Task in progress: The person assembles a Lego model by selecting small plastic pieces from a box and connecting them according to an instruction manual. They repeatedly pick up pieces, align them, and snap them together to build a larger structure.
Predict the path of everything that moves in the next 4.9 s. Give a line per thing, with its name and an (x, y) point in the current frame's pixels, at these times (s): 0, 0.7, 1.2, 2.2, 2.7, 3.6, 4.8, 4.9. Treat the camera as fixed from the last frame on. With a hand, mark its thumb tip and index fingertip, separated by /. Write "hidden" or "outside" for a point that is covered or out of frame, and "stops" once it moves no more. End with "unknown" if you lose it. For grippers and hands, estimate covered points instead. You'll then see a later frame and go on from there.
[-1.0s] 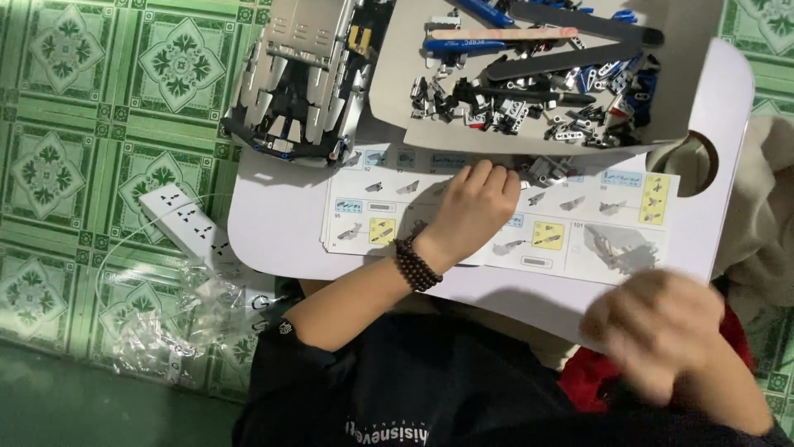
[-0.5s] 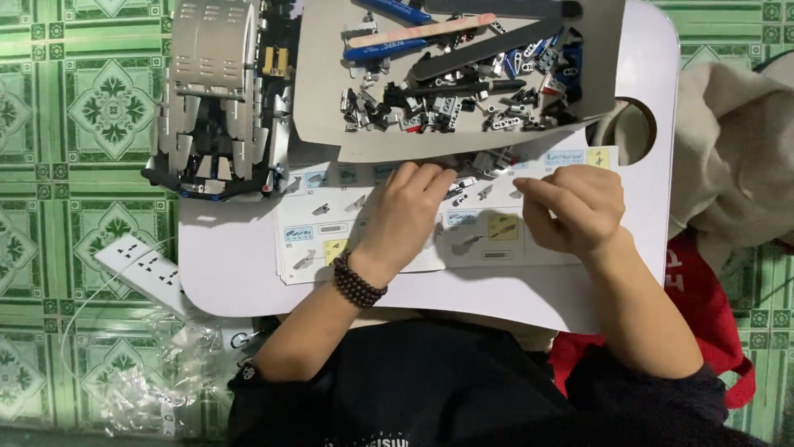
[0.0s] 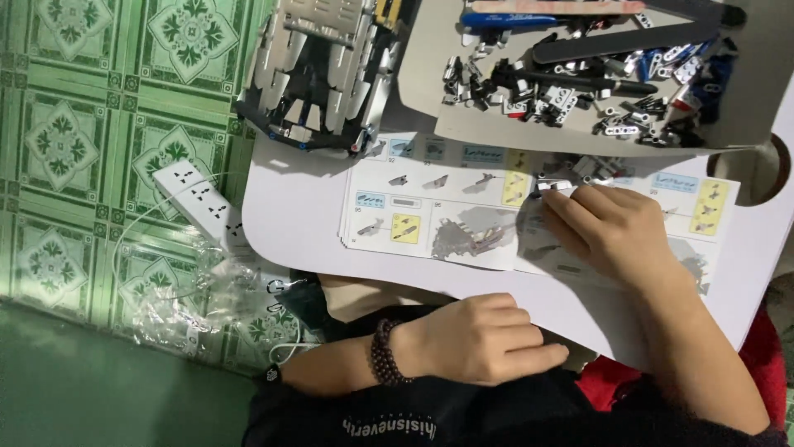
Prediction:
small dark Lego piece: hidden hidden (543, 236) (525, 240) (540, 290) (535, 291) hidden hidden
left hand: (544, 349)/(557, 346) (521, 323)/(541, 317) (529, 254)/(530, 229) (504, 240)/(517, 237) (535, 300)/(546, 287) (531, 302)/(541, 288) (563, 281)/(586, 278) (560, 284)/(579, 282)
right hand: (554, 205)/(553, 193) (556, 203)/(556, 198) (576, 237)/(553, 230) (555, 251)/(551, 249) (571, 216)/(559, 196) (576, 214)/(568, 196) (587, 220)/(584, 200) (592, 213)/(590, 195)

